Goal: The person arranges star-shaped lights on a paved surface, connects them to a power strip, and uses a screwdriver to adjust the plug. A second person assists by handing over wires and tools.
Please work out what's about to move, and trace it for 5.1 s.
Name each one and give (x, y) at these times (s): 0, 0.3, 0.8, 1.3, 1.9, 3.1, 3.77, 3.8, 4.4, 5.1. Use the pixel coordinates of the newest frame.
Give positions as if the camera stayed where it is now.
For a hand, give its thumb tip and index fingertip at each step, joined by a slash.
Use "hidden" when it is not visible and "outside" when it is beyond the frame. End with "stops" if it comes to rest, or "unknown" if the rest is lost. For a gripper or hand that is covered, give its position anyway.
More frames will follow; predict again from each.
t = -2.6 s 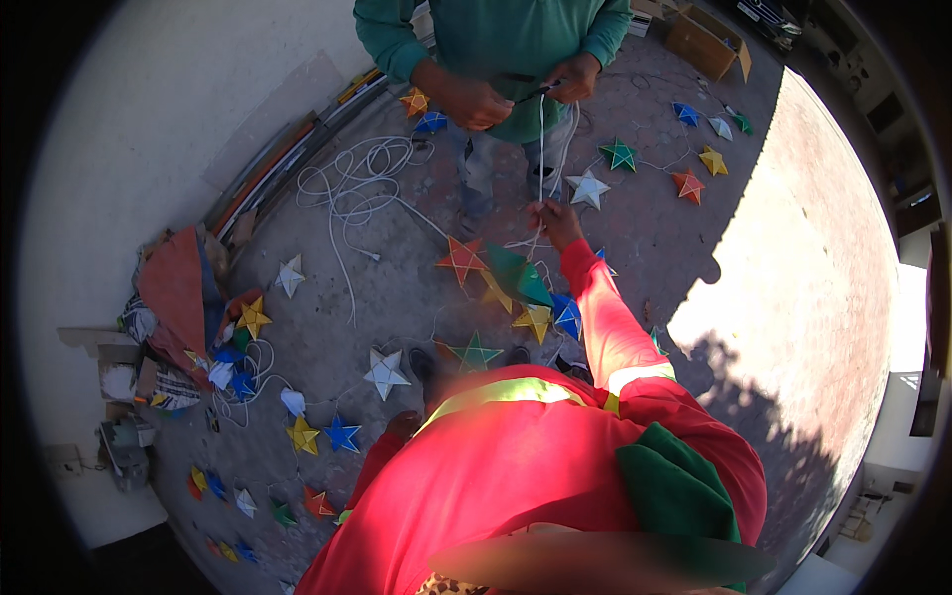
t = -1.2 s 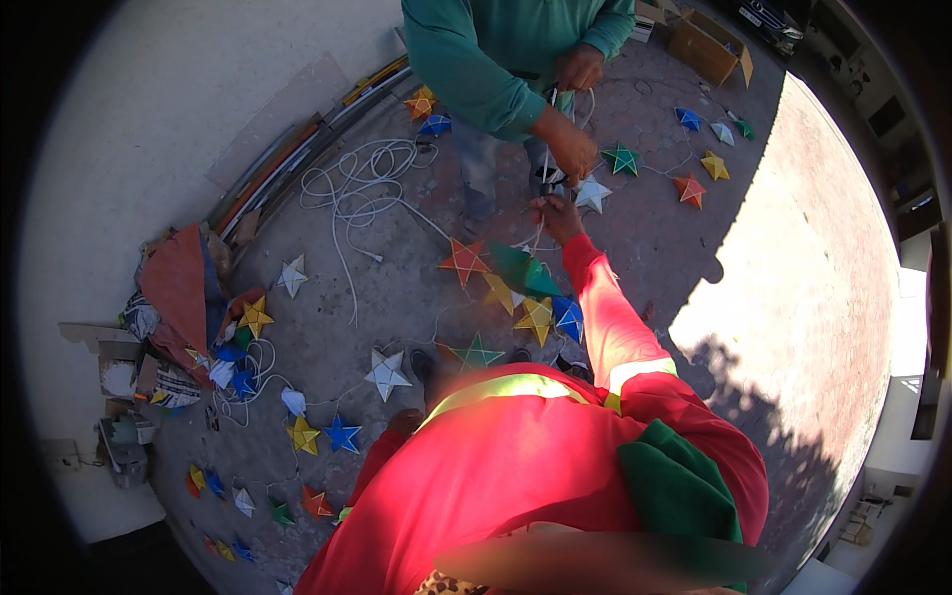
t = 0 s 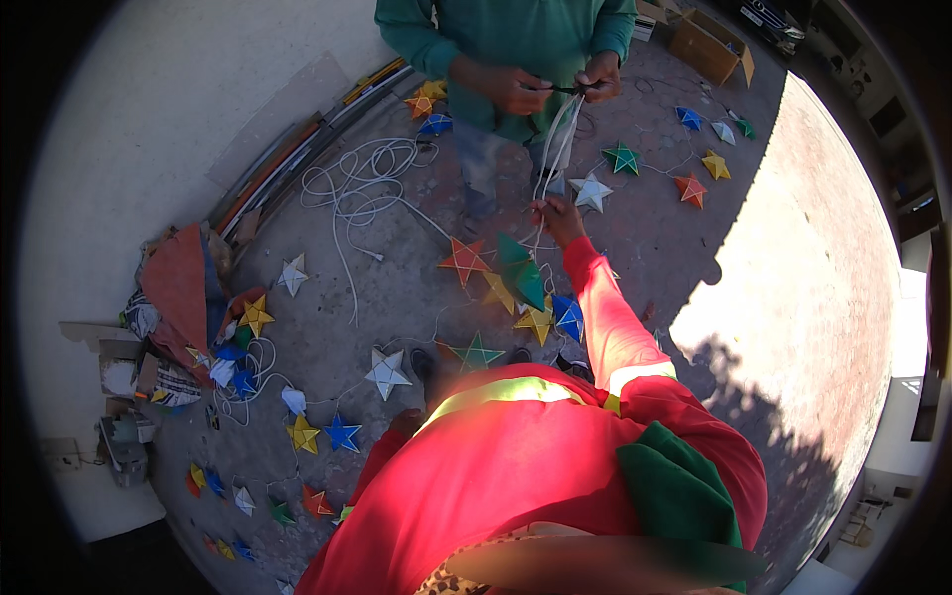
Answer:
white power cord with plug: (540, 201) (540, 205) (547, 198) (546, 197) (545, 203) (546, 201) (556, 202) (557, 201) (562, 202) (568, 200)
left hand: (427, 421)/(428, 413) (426, 420)/(427, 413) (427, 420)/(428, 413) (427, 413)/(426, 414) (429, 415)/(424, 409) (432, 416)/(424, 405) (428, 426)/(425, 417) (428, 426)/(425, 417) (415, 409)/(412, 402) (332, 264)/(333, 266)
right hand: (537, 205)/(531, 206) (540, 207)/(533, 211) (537, 207)/(533, 207) (535, 206)/(532, 206) (541, 207)/(535, 212) (540, 210)/(535, 211) (549, 211)/(545, 210) (549, 211)/(545, 210) (555, 209)/(551, 209) (552, 199)/(552, 206)

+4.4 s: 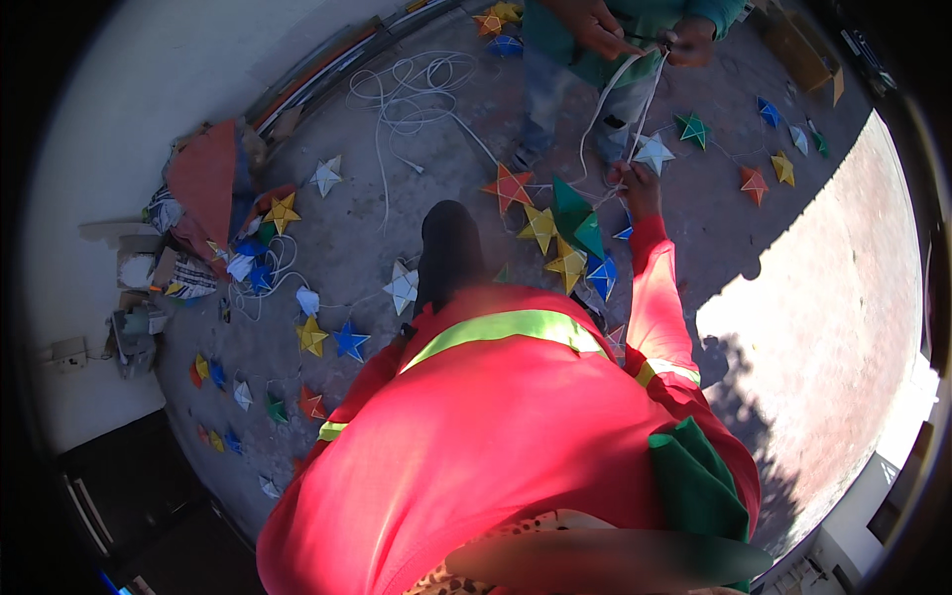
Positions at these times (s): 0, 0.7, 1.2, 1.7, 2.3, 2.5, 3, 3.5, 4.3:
white power cord with plug: (628, 161) (635, 161) (619, 146) (576, 98) (571, 45) (562, 70) (491, 74) (445, 109) (338, 105)
left hand: (426, 335)/(424, 327) (367, 173)/(368, 174) (375, 118)/(379, 119) (570, 111)/(585, 100) (591, 79)/(589, 78) (563, 77)/(567, 78) (500, 70)/(506, 76) (422, 124)/(439, 119) (327, 89)/(365, 98)
right hand: (619, 166)/(614, 165) (618, 155)/(615, 161) (607, 136)/(608, 139) (544, 165)/(562, 170) (369, 229)/(372, 231) (385, 237)/(391, 240) (449, 133)/(471, 135) (428, 89)/(430, 89) (331, 102)/(331, 98)

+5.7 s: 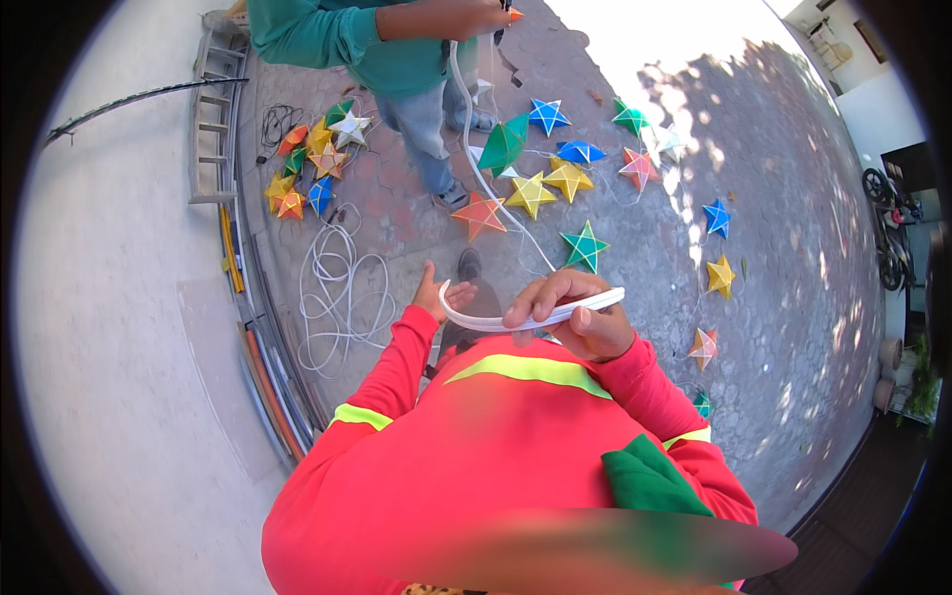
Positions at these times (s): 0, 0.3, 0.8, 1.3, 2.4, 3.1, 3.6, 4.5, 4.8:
white power cord with plug: (528, 320) (535, 309) (480, 270) (463, 215) (487, 205) (492, 199) (494, 203) (614, 255) (615, 322)
left hand: (426, 262)/(447, 283) (394, 234)/(407, 237) (360, 210)/(368, 201) (468, 220)/(468, 203) (494, 223)/(504, 214) (501, 218)/(509, 210) (503, 219)/(511, 211) (606, 269)/(610, 270) (607, 330)/(605, 336)
right hand: (589, 314)/(544, 314) (728, 335)/(689, 330) (686, 337)/(677, 344) (610, 333)/(610, 335) (595, 333)/(594, 327) (591, 331)/(590, 325) (590, 332)/(590, 326) (519, 426)/(518, 424) (422, 437)/(421, 435)

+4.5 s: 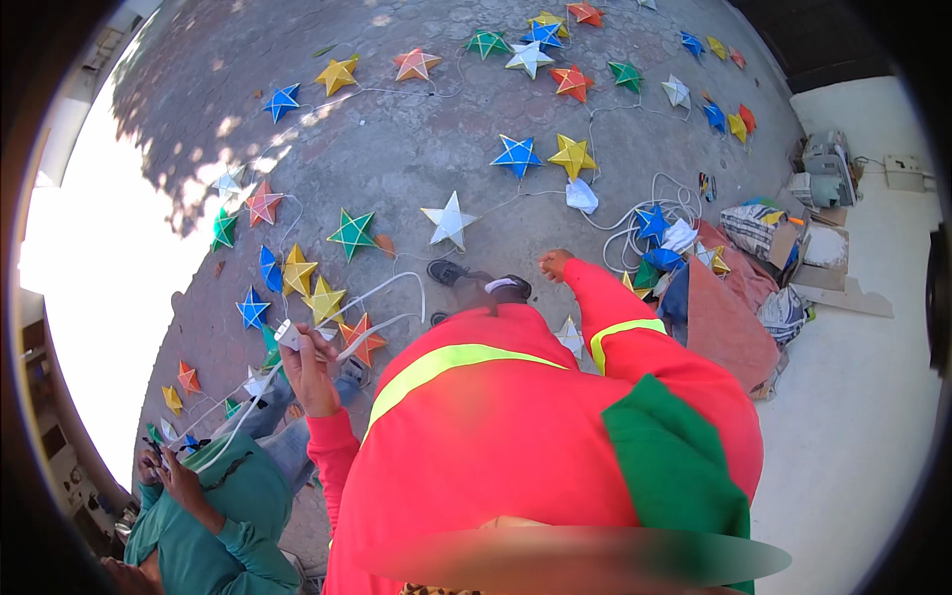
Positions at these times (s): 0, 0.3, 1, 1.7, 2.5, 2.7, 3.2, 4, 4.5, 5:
white power cord with plug: (289, 336) (344, 304) (519, 252) (586, 179) (647, 175) (653, 172) (661, 175) (648, 242) (612, 352) (547, 440)
black and orange screwdriver: (702, 186) (702, 186) (702, 186) (702, 186) (702, 186) (698, 182) (703, 184) (725, 111) (676, 224) (589, 326)
left hand: (302, 339)/(304, 328) (354, 311)/(365, 302) (524, 259)/(519, 265) (595, 182)/(582, 190) (652, 175)/(641, 179) (658, 174)/(650, 178) (666, 176)/(658, 177) (656, 241)/(645, 246) (624, 354)/(609, 353) (556, 454)/(535, 424)
right hand: (536, 266)/(535, 263) (572, 359)/(572, 357) (636, 310)/(635, 305) (689, 272)/(685, 272) (697, 182)/(698, 182) (696, 182)/(699, 178) (707, 186)/(709, 181) (728, 127)/(716, 116) (683, 221)/(670, 224) (604, 308)/(577, 312)

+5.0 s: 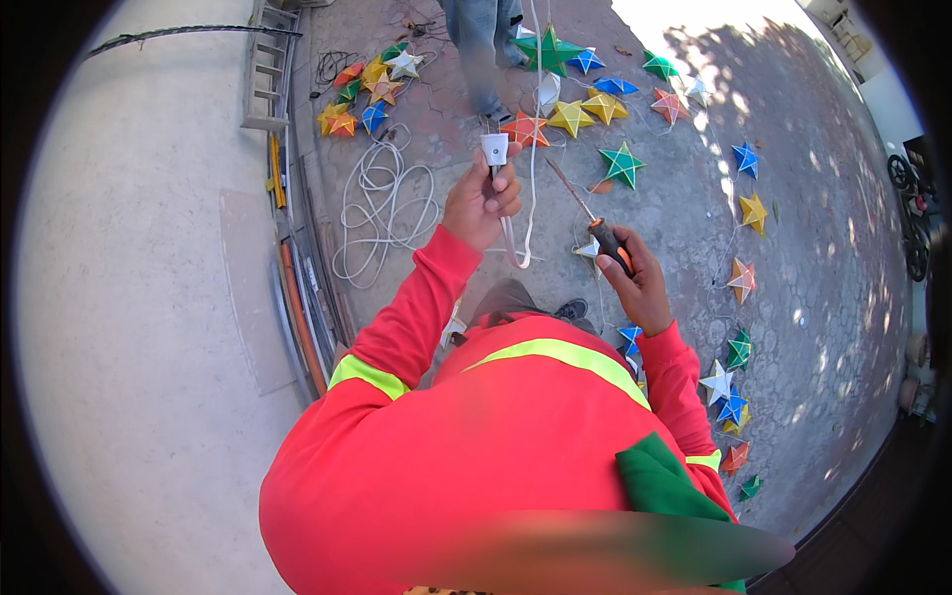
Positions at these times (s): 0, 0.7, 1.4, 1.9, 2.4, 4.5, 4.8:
white power cord with plug: (494, 150) (520, 117) (538, 116) (520, 115) (528, 130) (513, 151) (510, 151)
black and orange screwdriver: (599, 232) (552, 202) (550, 232) (537, 208) (541, 216) (560, 138) (559, 135)
left hand: (474, 152)/(516, 148) (525, 124)/(531, 118) (520, 106)/(561, 121) (502, 111)/(542, 117) (515, 134)/(545, 132) (499, 141)/(533, 154) (496, 143)/(531, 156)
right hand: (603, 261)/(604, 236) (540, 235)/(561, 216) (542, 261)/(561, 238) (537, 240)/(550, 221) (555, 238)/(547, 227) (582, 150)/(640, 125) (575, 154)/(636, 122)

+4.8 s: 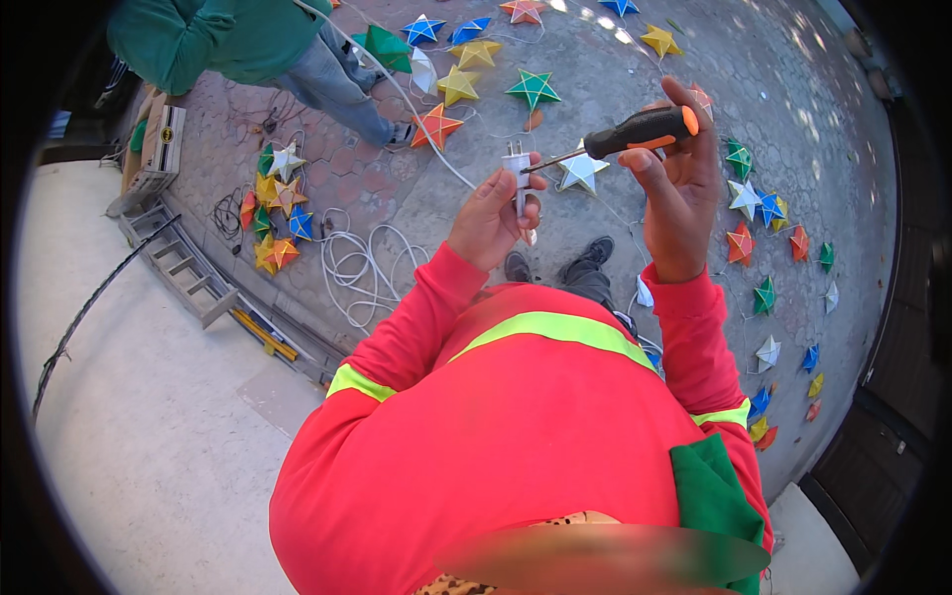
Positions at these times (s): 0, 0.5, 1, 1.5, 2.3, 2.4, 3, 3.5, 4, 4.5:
white power cord with plug: (516, 168) (519, 158) (522, 162) (523, 163) (525, 162) (524, 162) (523, 165) (521, 166) (519, 163) (464, 112)
black and orange screwdriver: (613, 140) (614, 128) (620, 140) (629, 149) (640, 157) (636, 154) (631, 148) (623, 139) (627, 137) (624, 167)
left hand: (501, 172)/(533, 157) (506, 163)/(536, 149) (508, 167)/(540, 153) (505, 166)/(539, 155) (510, 170)/(541, 146) (509, 170)/(539, 148) (507, 172)/(537, 151) (502, 169)/(536, 153) (505, 168)/(534, 149) (447, 123)/(476, 91)
right hand: (637, 149)/(669, 84) (645, 135)/(665, 74) (646, 146)/(672, 89) (663, 151)/(692, 105) (669, 153)/(708, 126) (662, 159)/(702, 121) (664, 151)/(700, 98) (658, 148)/(700, 82) (679, 145)/(707, 89) (668, 205)/(635, 180)

